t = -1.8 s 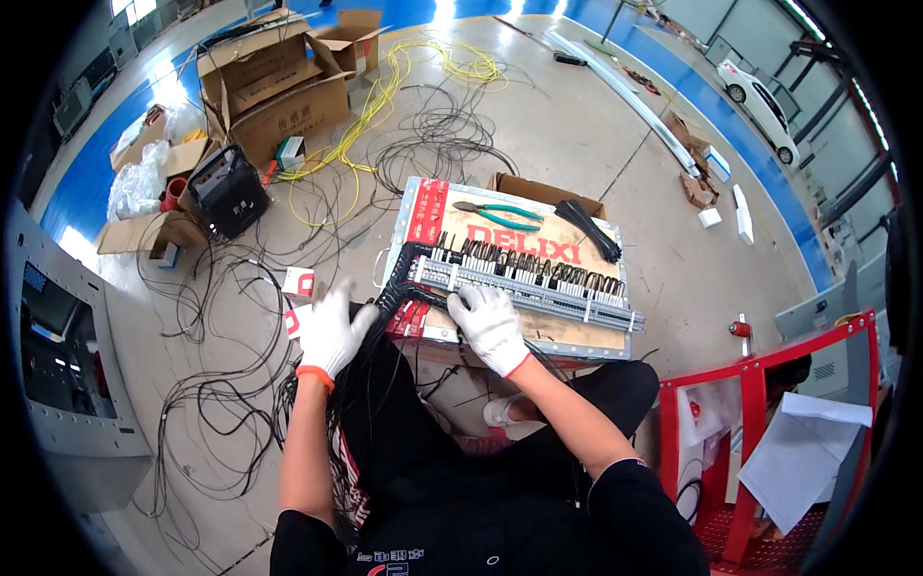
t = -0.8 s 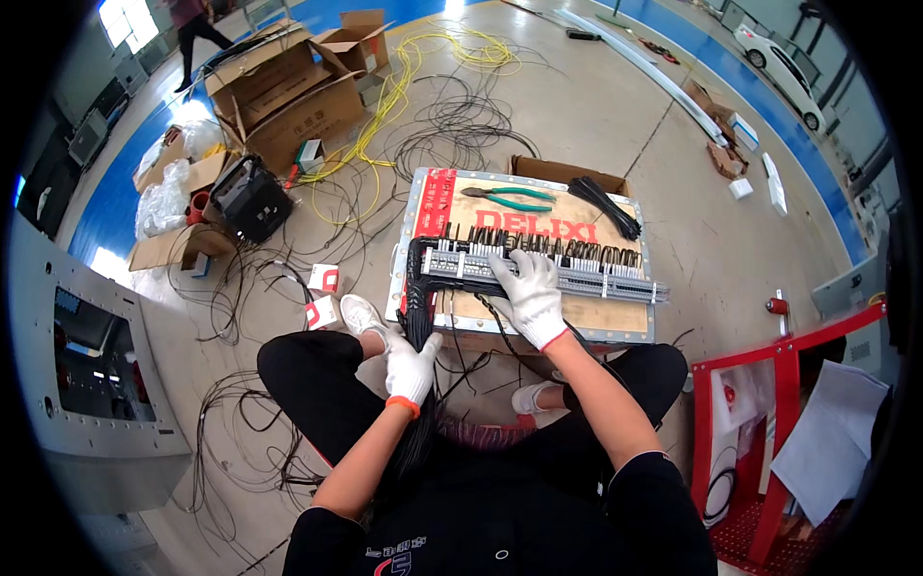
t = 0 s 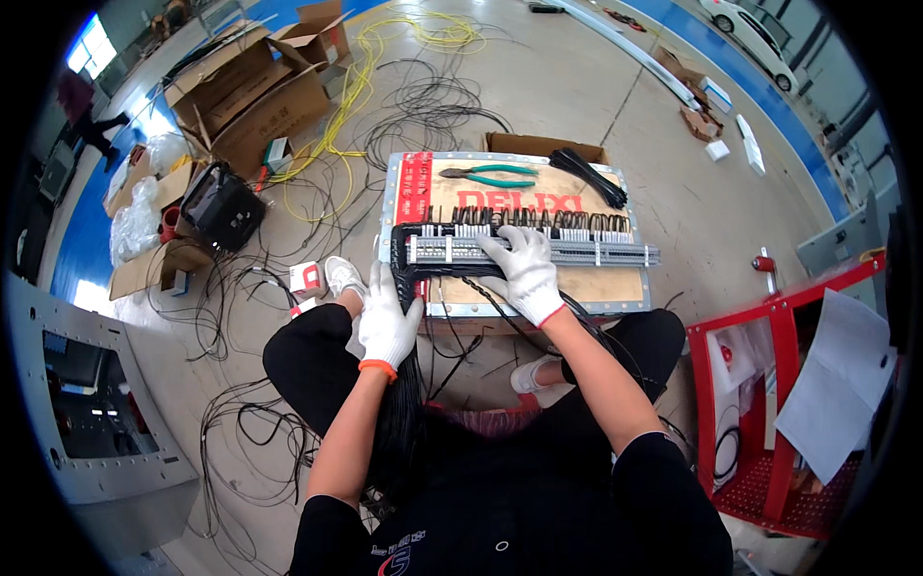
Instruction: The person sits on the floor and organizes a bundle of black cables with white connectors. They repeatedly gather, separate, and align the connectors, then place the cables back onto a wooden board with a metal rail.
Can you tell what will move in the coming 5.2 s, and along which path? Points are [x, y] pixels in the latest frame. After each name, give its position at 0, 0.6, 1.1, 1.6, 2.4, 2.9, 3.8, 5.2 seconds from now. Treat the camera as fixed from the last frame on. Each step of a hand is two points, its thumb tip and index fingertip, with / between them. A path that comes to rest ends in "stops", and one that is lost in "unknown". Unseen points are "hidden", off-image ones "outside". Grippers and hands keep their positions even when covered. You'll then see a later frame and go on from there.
black cable bundle with white connectors: [591, 328] [591, 328] [591, 328] [591, 328] [595, 331] [584, 338] [591, 341] [530, 325]
left hand: [417, 304]/[380, 263] [415, 303]/[381, 263] [438, 284]/[436, 262] [430, 285]/[446, 270] [447, 281]/[453, 269] [415, 290]/[398, 260] [408, 304]/[385, 270] [463, 288]/[470, 293]
right hand: [487, 282]/[483, 239] [487, 282]/[484, 239] [489, 281]/[485, 237] [487, 284]/[485, 236] [484, 281]/[488, 242] [498, 286]/[491, 272] [492, 285]/[494, 275] [472, 280]/[468, 263]

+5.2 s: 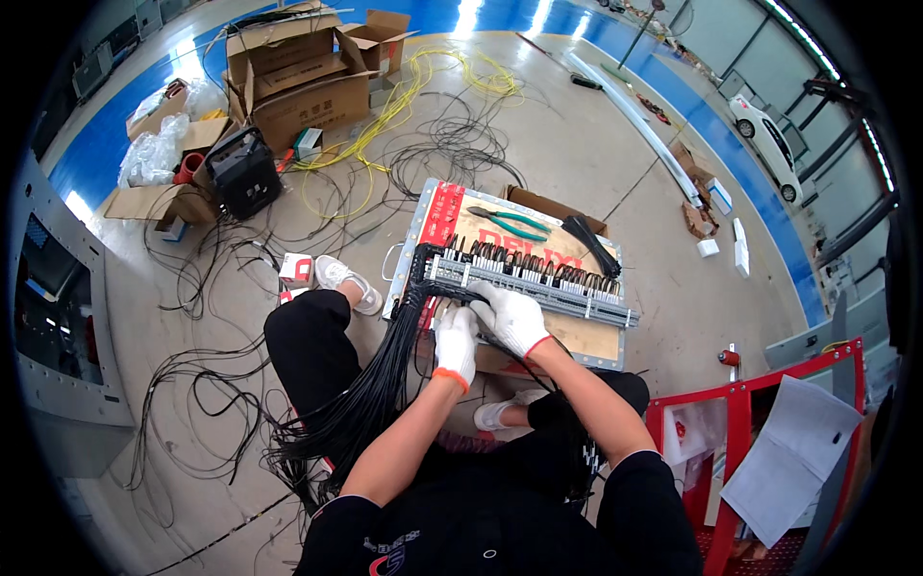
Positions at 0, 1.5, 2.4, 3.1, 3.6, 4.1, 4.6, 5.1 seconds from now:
black cable bundle with white connectors: [516, 357] [562, 376] [565, 413] [538, 360] [559, 331] [579, 334] [571, 334] [568, 332]
twisted black wire: hidden [631, 376] [595, 421] hidden hidden hidden hidden hidden
left hand: [465, 311]/[470, 317] [460, 303]/[465, 318] [439, 281]/[439, 299] [444, 292]/[445, 310] [456, 298]/[461, 316] [466, 296]/[474, 312] [459, 296]/[468, 309] [458, 294]/[461, 306]
right hand: [477, 305]/[476, 290] [755, 404]/[733, 389] [565, 485]/[597, 468] [553, 426]/[589, 383] [635, 369]/[643, 347] [500, 304]/[505, 270] [496, 297]/[495, 269] [489, 312]/[485, 294]

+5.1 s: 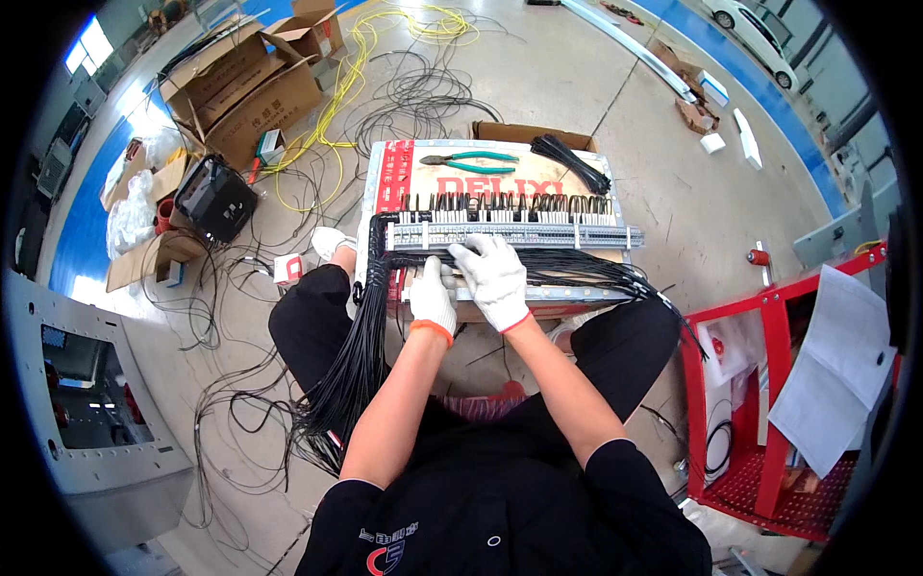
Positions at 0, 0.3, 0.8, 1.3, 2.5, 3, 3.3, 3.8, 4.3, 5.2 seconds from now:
black cable bundle with white connectors: [560, 268] [558, 268] [557, 266] [562, 262] [564, 266] [563, 266] [587, 269] [626, 281] [633, 284] [579, 269]
twisted black wire: hidden hidden hidden hidden [471, 369] [531, 390] stops
left hand: [432, 254]/[438, 266] [444, 278]/[455, 290] [484, 357]/[485, 344] [420, 269]/[421, 255] [417, 268]/[418, 253] [416, 265]/[418, 250] [414, 268]/[416, 253] [482, 288]/[474, 268] [618, 364]/[628, 372] [601, 384]/[604, 393]
right hand: [465, 265]/[456, 248] [453, 268]/[445, 256] [456, 272]/[449, 259] [453, 289]/[451, 276] [648, 558]/[639, 558] [639, 293]/[633, 282] [694, 298]/[693, 290] [676, 378]/[683, 365] [647, 413]/[650, 402] [673, 259]/[674, 246]

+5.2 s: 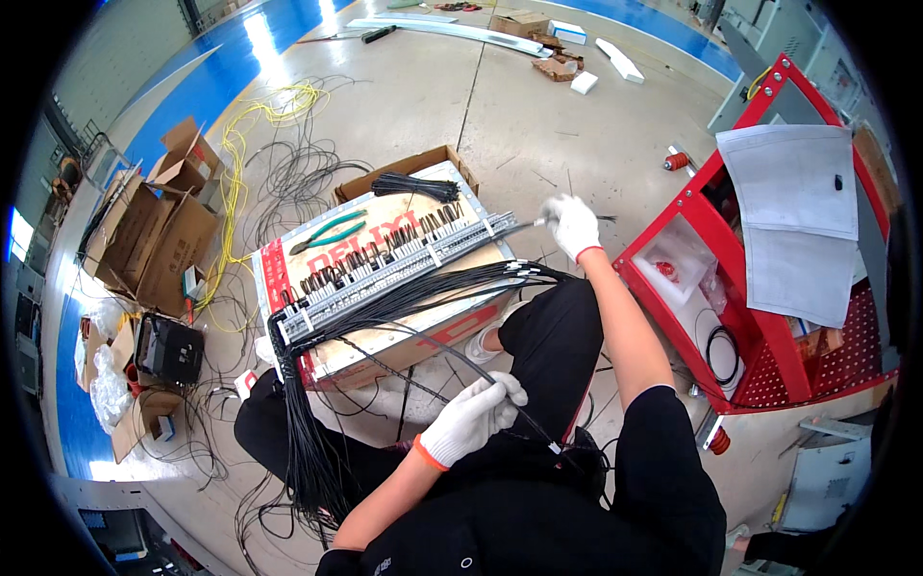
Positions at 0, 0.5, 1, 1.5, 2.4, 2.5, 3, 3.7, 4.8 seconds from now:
black cable bundle with white connectors: [444, 285] [472, 278] [474, 274] [488, 274] [469, 279] [469, 277] [487, 290] [509, 291] [488, 295]
left hand: [499, 383]/[509, 389] [436, 182]/[465, 177] [429, 229]/[438, 224] [468, 256]/[469, 241] [432, 260]/[445, 242] [433, 259]/[445, 240] [435, 257]/[446, 238] [469, 293]/[476, 280] [515, 376]/[505, 369]
right hand: [551, 219]/[545, 207] [551, 264]/[544, 247] [555, 249]/[555, 243] [548, 244]/[537, 248] [540, 277]/[534, 266] [542, 286]/[540, 274] [580, 314]/[559, 281] [600, 344]/[608, 336] [545, 410]/[541, 400]

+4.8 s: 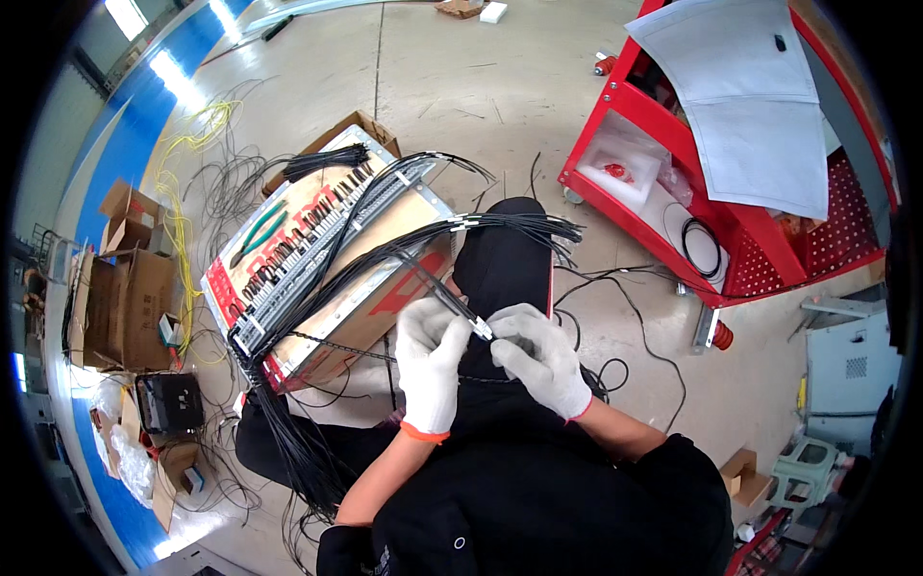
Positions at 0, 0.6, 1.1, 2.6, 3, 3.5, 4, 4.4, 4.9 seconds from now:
black cable bundle with white connectors: [404, 242] [394, 249] [403, 246] [372, 265] [373, 263] [343, 280] [369, 262] [367, 264] [341, 279]
twisted black wire: [368, 353] [368, 353] [368, 353] [368, 353] [362, 366] [357, 373] [419, 347] [388, 369] [400, 371]
left hand: [458, 319]/[445, 314] [431, 348]/[412, 331] [440, 354]/[421, 350] [500, 370]/[511, 365] [502, 372]/[507, 368] [395, 328]/[442, 314] [323, 313]/[324, 305] stops
right hand: [498, 349]/[493, 338] [459, 364]/[456, 354] [467, 357]/[466, 349] [513, 345]/[515, 327] [522, 343]/[524, 322] [507, 382]/[501, 382] [609, 361]/[609, 357] [394, 358]/[373, 318] [340, 319]/[337, 316]

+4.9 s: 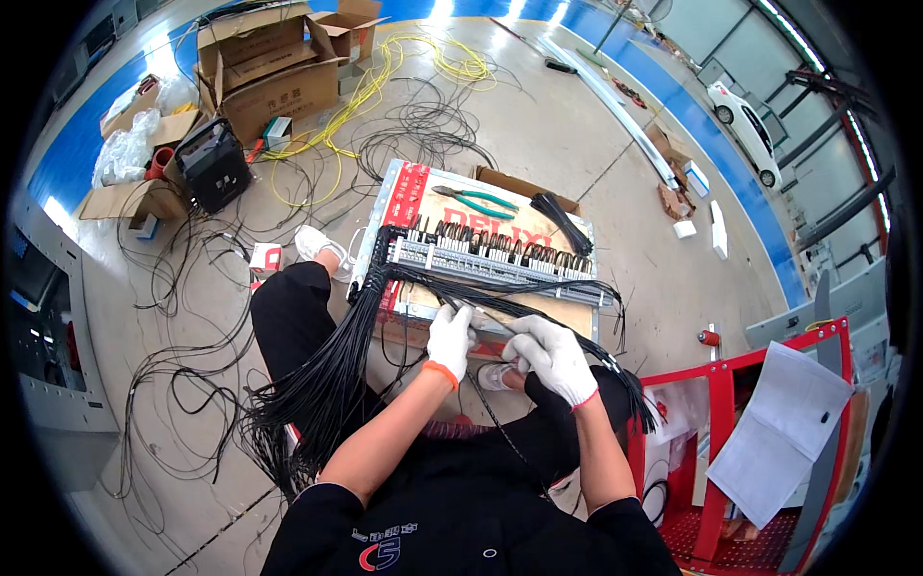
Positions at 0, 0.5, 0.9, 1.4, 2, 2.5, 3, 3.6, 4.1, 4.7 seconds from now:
twisted black wire: [485, 403] [488, 410] [486, 405] [485, 406] [482, 404] [462, 357] [442, 311] [477, 378] hidden hidden
left hand: [469, 306]/[472, 306] [495, 345]/[497, 344] [464, 314]/[467, 310] [464, 315]/[467, 312] [465, 308]/[472, 302] [483, 311]/[479, 316] [471, 331]/[471, 327] [412, 290]/[418, 271] [415, 289]/[410, 275] [416, 283]/[404, 269]
right hand: [521, 340]/[511, 332] [517, 375]/[519, 376] [520, 350]/[516, 346] [481, 308]/[485, 303] [486, 318]/[496, 313] [431, 340]/[439, 337] [415, 424]/[415, 406] [443, 287]/[434, 294] [428, 302]/[424, 296] [409, 313]/[420, 291]

